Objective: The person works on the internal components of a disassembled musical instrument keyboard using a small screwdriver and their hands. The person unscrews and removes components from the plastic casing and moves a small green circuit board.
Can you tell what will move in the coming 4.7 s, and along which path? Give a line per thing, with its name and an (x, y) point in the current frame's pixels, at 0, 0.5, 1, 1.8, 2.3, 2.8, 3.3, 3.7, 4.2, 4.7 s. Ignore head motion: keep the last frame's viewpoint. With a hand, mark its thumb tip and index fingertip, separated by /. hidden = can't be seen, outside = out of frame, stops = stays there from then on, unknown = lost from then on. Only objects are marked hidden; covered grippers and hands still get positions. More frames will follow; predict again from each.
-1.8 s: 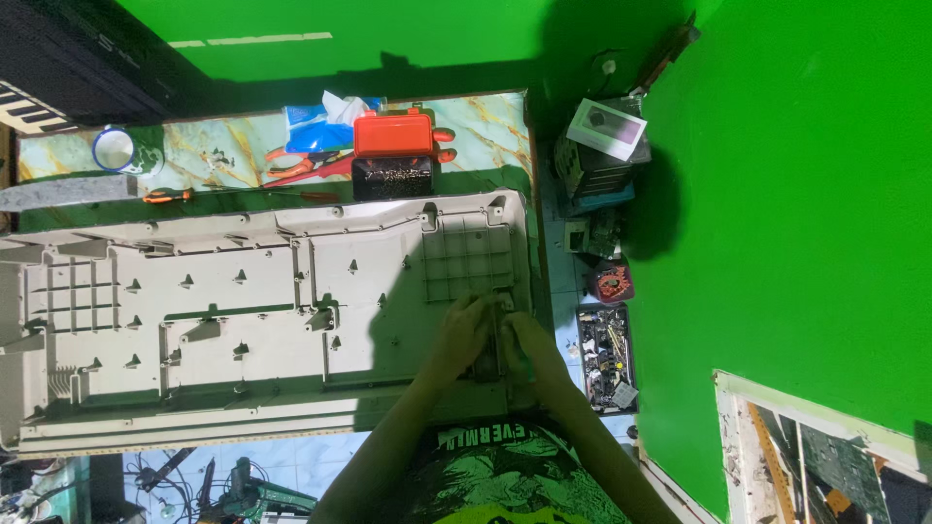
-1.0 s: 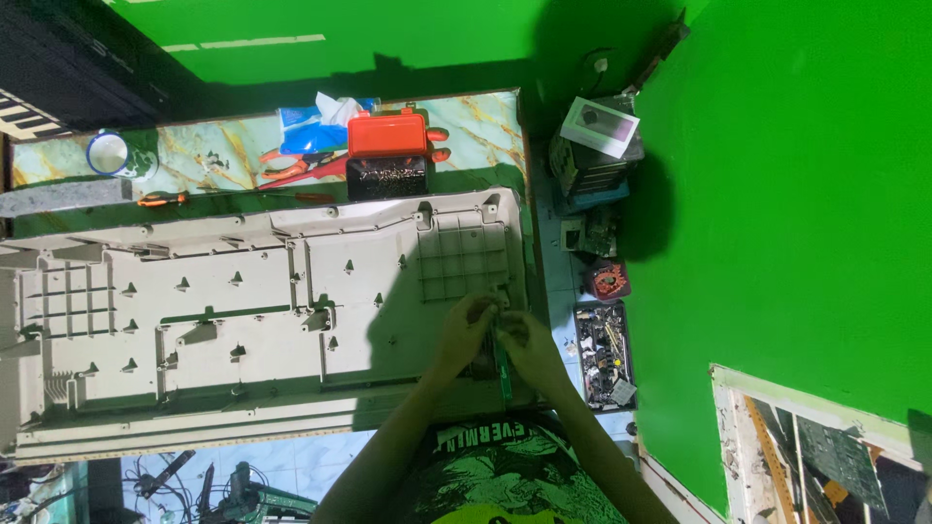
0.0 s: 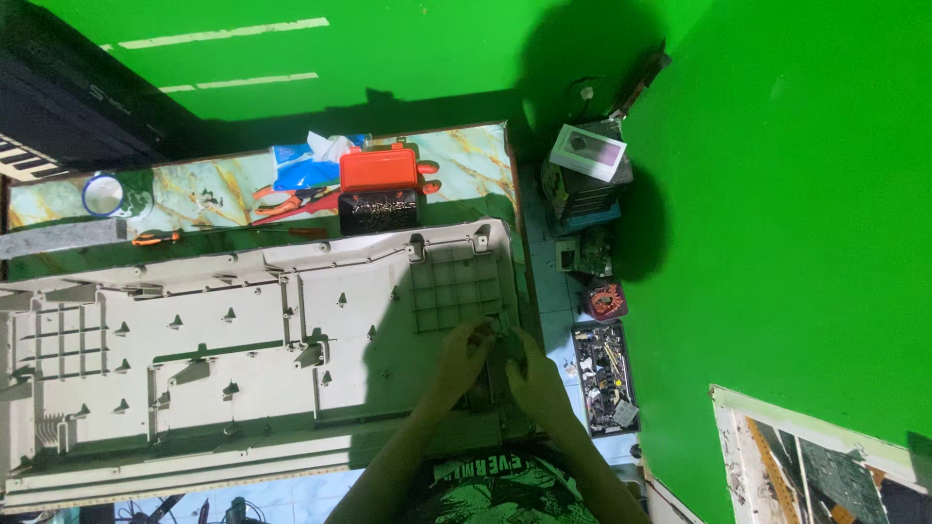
small teal hand tool: (508, 349) (507, 364) (510, 356) (504, 385) (505, 399) (506, 399) (510, 400) (496, 385) (493, 380) (493, 378)
left hand: (496, 333)/(495, 315) (492, 343)/(492, 329) (490, 345)/(491, 331) (488, 349)/(489, 330) (487, 348)/(489, 330) (487, 351)/(490, 333) (481, 345)/(488, 332) (480, 344)/(487, 329) (485, 351)/(487, 335) (485, 350)/(488, 334)
right hand: (511, 364)/(518, 329) (514, 378)/(523, 342) (512, 362)/(511, 367) (507, 358)/(501, 360) (503, 352)/(489, 367) (503, 355)/(486, 363) (502, 355)/(489, 361) (493, 354)/(483, 364) (487, 359)/(493, 373) (491, 372)/(494, 381)

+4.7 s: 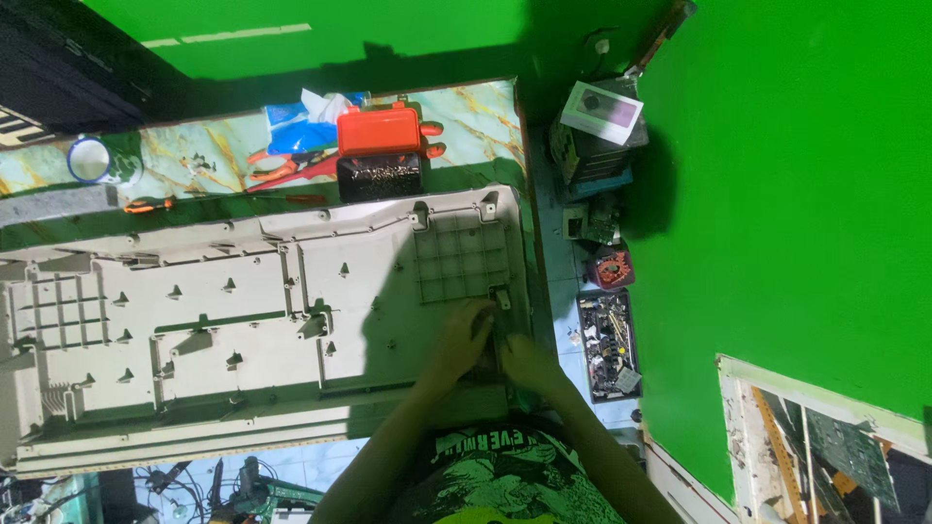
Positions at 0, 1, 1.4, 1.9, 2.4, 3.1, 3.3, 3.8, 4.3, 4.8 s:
small teal hand tool: (498, 346) (516, 371) (495, 345) (502, 323) (497, 314) (512, 374) (508, 344) (506, 336) (513, 348) (513, 349)
left hand: (490, 319)/(493, 303) (492, 311)/(496, 296) (490, 312)/(492, 296) (492, 314)/(494, 290) (489, 314)/(492, 294) (489, 320)/(491, 299) (489, 320)/(493, 301) (492, 326)/(503, 310) (502, 328)/(511, 316) (505, 328)/(518, 309)
right hand: (496, 340)/(499, 349) (509, 333)/(511, 344) (490, 342)/(494, 345) (506, 326)/(510, 334) (501, 324)/(503, 330) (504, 347)/(505, 353) (504, 309)/(500, 317) (498, 321)/(500, 328) (502, 350)/(508, 326) (505, 347)/(513, 329)

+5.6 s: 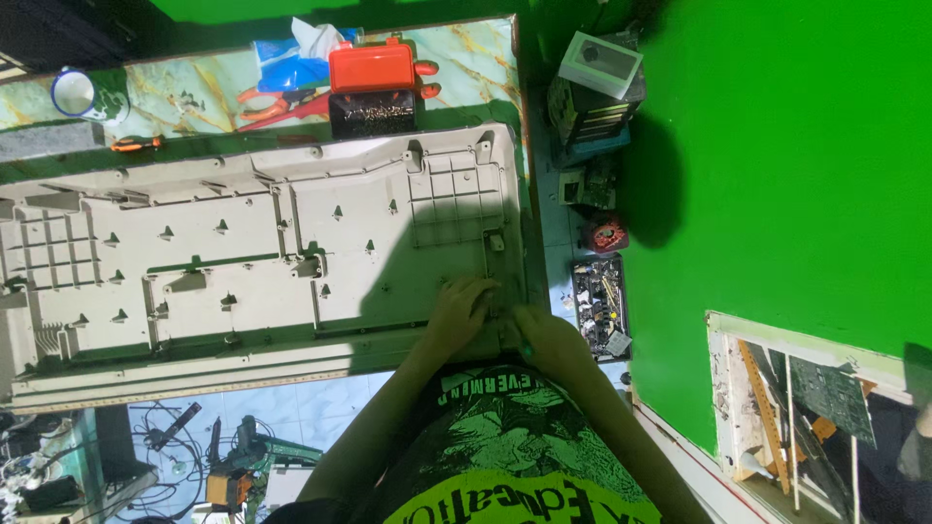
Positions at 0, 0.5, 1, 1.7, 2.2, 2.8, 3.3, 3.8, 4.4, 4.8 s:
small teal hand tool: (520, 338) (519, 343) (517, 343) (529, 320) (538, 313) (520, 299) (523, 272) (555, 231) (553, 232) (539, 214)
left hand: (489, 296)/(496, 283) (503, 315)/(507, 305) (502, 321)/(504, 310) (501, 309)/(502, 298) (499, 299)/(499, 288) (489, 303)/(488, 285) (491, 285)/(485, 266) (536, 256)/(524, 231) (535, 251)/(521, 228) (515, 233)/(498, 211)
right hand: (517, 334)/(520, 317) (510, 336)/(519, 332) (504, 335)/(513, 341) (514, 317)/(517, 319) (514, 309)/(521, 320) (502, 304)/(503, 296) (508, 280)/(509, 270) (541, 237)/(536, 229) (534, 241)/(526, 232) (520, 225)/(508, 216)

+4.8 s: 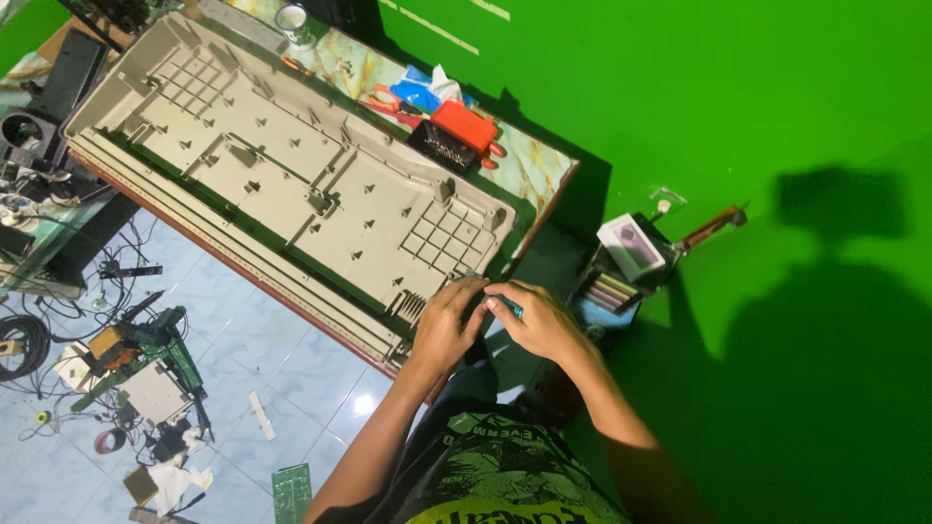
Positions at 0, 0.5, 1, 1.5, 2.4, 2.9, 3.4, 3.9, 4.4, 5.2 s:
small teal hand tool: (511, 306) (492, 275) (470, 263) (441, 253) (484, 271) (513, 292) (524, 301) (521, 301) (523, 314) (524, 317)
left hand: (484, 306)/(484, 281) (474, 280)/(472, 254) (448, 276)/(434, 254) (427, 273)/(407, 257) (465, 301)/(444, 283) (482, 316)/(478, 305) (484, 333)/(478, 310) (486, 338)/(483, 309) (485, 330)/(479, 307) (483, 329)/(478, 312)
right hand: (491, 301)/(489, 292) (473, 274)/(474, 266) (451, 265)/(450, 259) (437, 257)/(442, 255) (486, 269)/(482, 275) (508, 292)/(506, 298) (521, 301)/(526, 308) (518, 300)/(522, 306) (515, 319)/(521, 320) (516, 322)/(525, 326)

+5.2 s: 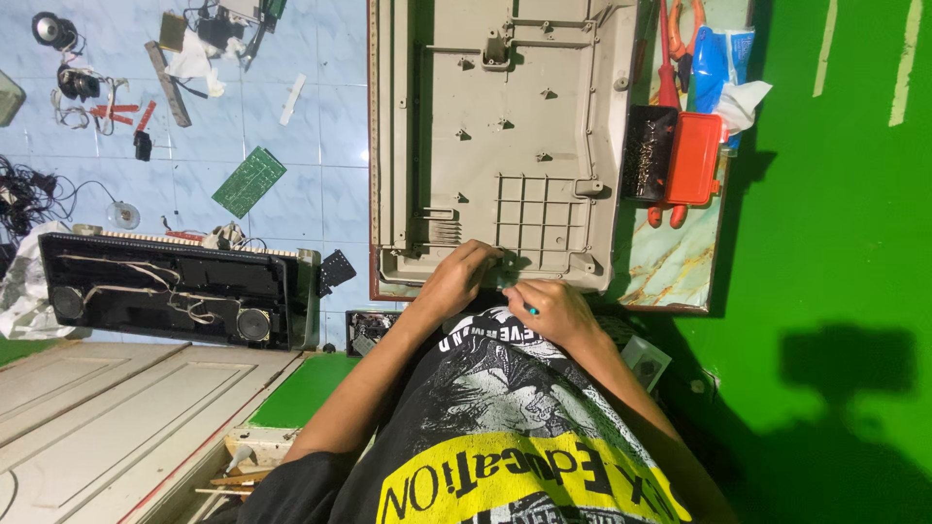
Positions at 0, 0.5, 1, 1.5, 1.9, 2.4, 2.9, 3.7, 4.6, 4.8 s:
small teal hand tool: (518, 297) (516, 275) (517, 274) (517, 264) (507, 276) (509, 276) (525, 279) (522, 267) (513, 265) (511, 270)
right hand: (509, 293)/(511, 301) (509, 274)/(510, 274) (508, 271)/(517, 277) (510, 262)/(516, 266) (504, 278)/(508, 275) (507, 269)/(514, 272) (529, 270)/(535, 282) (538, 277)/(535, 265) (518, 265)/(519, 262) (518, 272)/(517, 271)

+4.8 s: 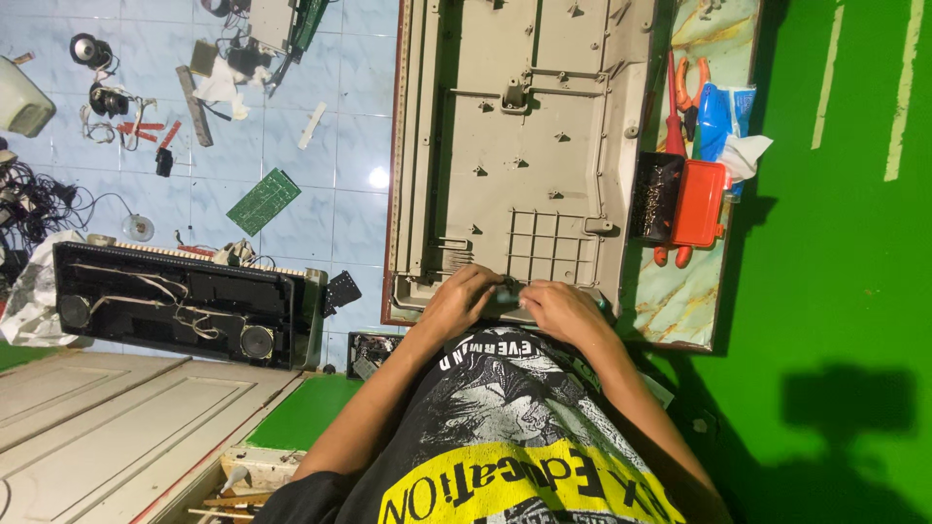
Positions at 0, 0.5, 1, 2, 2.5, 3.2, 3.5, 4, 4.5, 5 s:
small teal hand tool: (517, 298) (522, 298) (522, 289) (526, 274) (511, 288) (519, 293) (522, 300) (528, 308) (532, 314) (535, 317)
left hand: (491, 291)/(497, 279) (496, 302)/(503, 289) (505, 299)/(509, 287) (495, 283)/(509, 261) (493, 285)/(506, 269) (497, 284)/(507, 274) (496, 287)/(508, 276) (492, 295)/(504, 281) (497, 297)/(513, 284) (501, 301)/(516, 287)
right hand: (523, 301)/(523, 300) (541, 305)/(532, 304) (544, 290)/(533, 282) (524, 279)/(518, 267) (506, 292)/(506, 284) (512, 298)/(509, 289) (522, 307)/(520, 297) (523, 312)/(531, 309) (530, 314)/(539, 310) (536, 314)/(542, 311)

